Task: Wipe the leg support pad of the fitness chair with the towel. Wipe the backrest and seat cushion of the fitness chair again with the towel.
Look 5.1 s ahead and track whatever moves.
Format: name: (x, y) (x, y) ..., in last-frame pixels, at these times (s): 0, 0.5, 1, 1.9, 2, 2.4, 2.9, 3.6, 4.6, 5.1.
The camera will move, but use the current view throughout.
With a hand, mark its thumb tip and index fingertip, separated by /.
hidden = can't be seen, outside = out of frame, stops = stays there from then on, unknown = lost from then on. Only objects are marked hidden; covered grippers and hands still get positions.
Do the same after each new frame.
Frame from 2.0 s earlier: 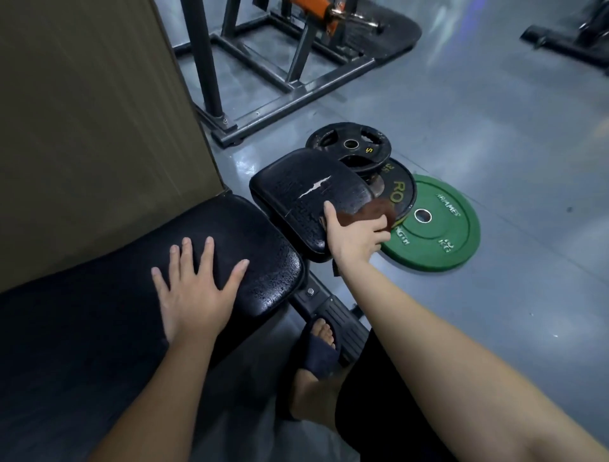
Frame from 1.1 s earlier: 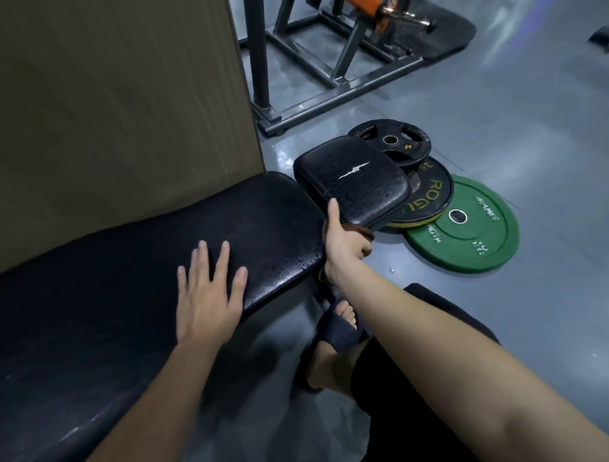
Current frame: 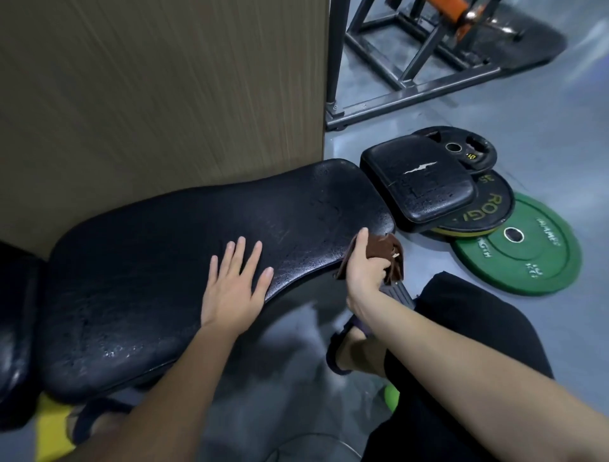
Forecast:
brown towel: (380, 250) (385, 242) (317, 269) (249, 308) (228, 320) (195, 353) (188, 345) (116, 378) outside outside
left hand: (266, 269)/(255, 242) (266, 276)/(251, 249) (260, 274)/(250, 247) (143, 349)/(133, 327) (136, 363)/(128, 342) (143, 360)/(141, 398) (159, 333)/(178, 369) (119, 345)/(115, 357) outside outside
right hand: (368, 228)/(385, 264) (377, 215)/(390, 256) (291, 245)/(325, 279) (213, 292)/(256, 318) (194, 302)/(237, 330) (209, 309)/(206, 357) (200, 290)/(227, 323) (187, 306)/(193, 272) (90, 336)/(103, 302) outside

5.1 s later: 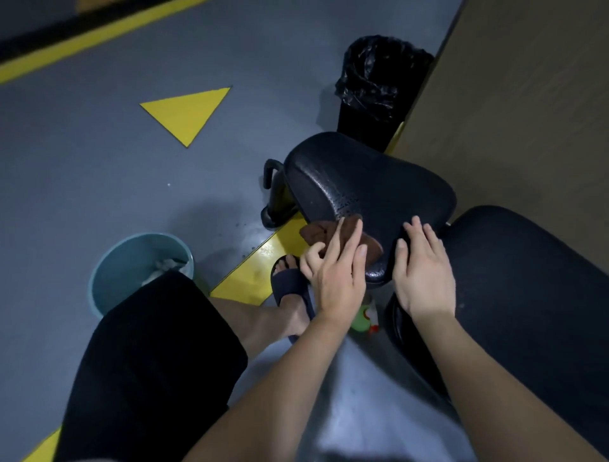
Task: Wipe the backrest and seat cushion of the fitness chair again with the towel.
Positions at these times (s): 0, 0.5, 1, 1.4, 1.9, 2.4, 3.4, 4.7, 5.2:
brown towel: (333, 234) (318, 214) (340, 251) (294, 162) (311, 196) (306, 149) (378, 149) (421, 173) (432, 175)
left hand: (360, 244)/(354, 220) (308, 205)/(297, 190) (348, 251)/(315, 241) (290, 159)/(276, 150) (315, 196)/(292, 181) (322, 124)/(320, 139) (405, 124)/(378, 156) (519, 191)/(498, 202) (442, 165)/(436, 157)
right hand: (406, 242)/(409, 227) (405, 240)/(410, 223) (408, 239)/(409, 221) (397, 236)/(408, 211) (394, 233)/(405, 209) (393, 230)/(404, 205) (389, 229)/(400, 199) (468, 292)/(466, 260) (487, 297)/(499, 267)

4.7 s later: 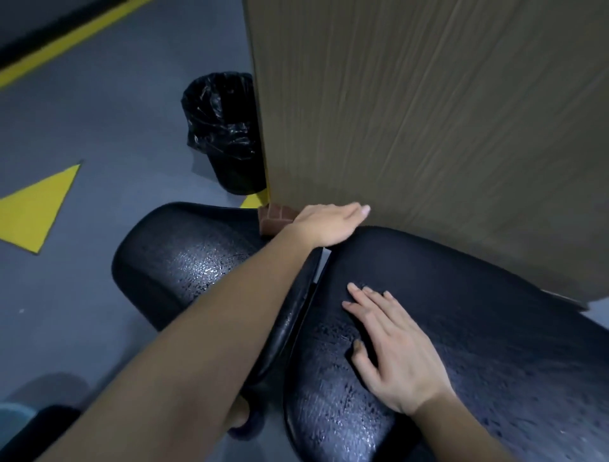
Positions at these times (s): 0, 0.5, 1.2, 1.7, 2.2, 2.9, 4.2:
brown towel: (277, 218) (287, 217) (362, 239) (334, 238) (344, 235) (446, 256) (533, 300)
left hand: (369, 209)/(363, 219) (289, 207)/(286, 196) (404, 217)/(378, 223) (397, 242)/(366, 224) (443, 240)/(398, 225) (479, 270)/(444, 243) (580, 325)/(536, 285)
right hand: (356, 345)/(345, 306) (373, 347)/(376, 303) (459, 378)/(452, 332) (495, 387)/(498, 340) outside/(585, 403) (589, 459)/(585, 406) outside

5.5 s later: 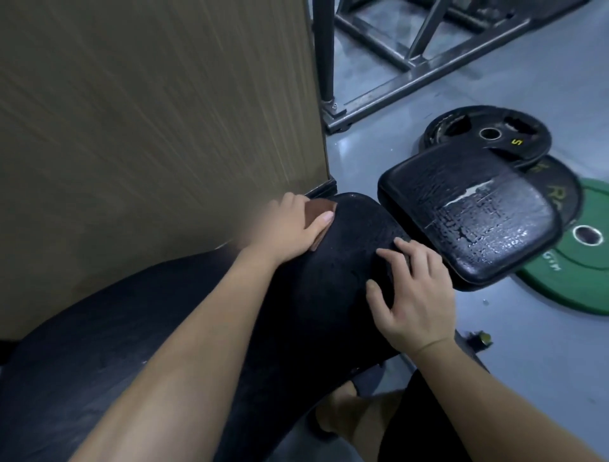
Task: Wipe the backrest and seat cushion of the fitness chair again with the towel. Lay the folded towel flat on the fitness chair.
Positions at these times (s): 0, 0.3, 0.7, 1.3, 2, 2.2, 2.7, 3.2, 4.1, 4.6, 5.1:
brown towel: (314, 211) (376, 187) (307, 231) (215, 382) (207, 388) (201, 398) outside hidden outside outside outside
left hand: (329, 212)/(308, 205) (391, 187)/(372, 181) (328, 272)/(328, 257) outside/(134, 452) (209, 459)/(196, 459) (176, 459)/(180, 451) outside unknown
right hand: (374, 278)/(387, 253) (374, 281)/(384, 253) (377, 282)/(386, 256) (260, 407)/(217, 362) (222, 421)/(242, 416) (219, 460)/(235, 421) unknown

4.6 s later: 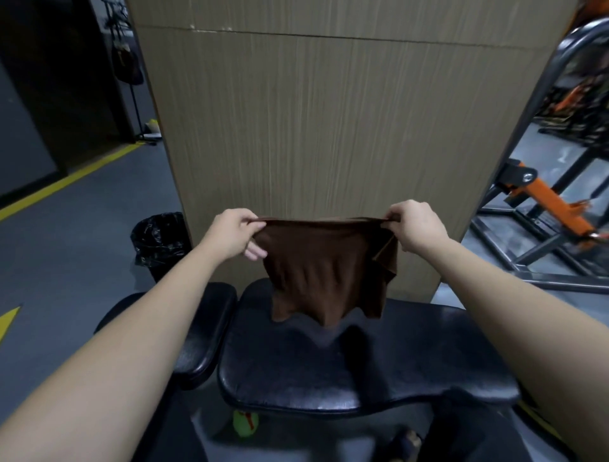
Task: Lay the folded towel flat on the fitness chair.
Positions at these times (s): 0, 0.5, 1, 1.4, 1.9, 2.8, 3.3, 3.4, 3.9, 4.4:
brown towel: (327, 268) (322, 298) (316, 352) (316, 339) (316, 342) (280, 350) (243, 364) (216, 367) (141, 338) (141, 318)
left hand: (261, 223)/(261, 227) (267, 287)/(262, 296) (267, 346)/(259, 354) (264, 314)/(255, 321) (270, 328)/(255, 332) (276, 303)/(283, 319) (234, 346)/(251, 333) (209, 348)/(230, 337) (125, 313)/(132, 305) (163, 320)/(161, 305)
right hand: (389, 221)/(384, 221) (387, 301)/(380, 299) (370, 356)/(372, 360) (354, 309)/(355, 313) (356, 330)/(364, 326) (291, 316)/(280, 330) (268, 354)/(255, 329) (238, 364)/(237, 355) (159, 324)/(170, 314) (203, 310)/(198, 297)

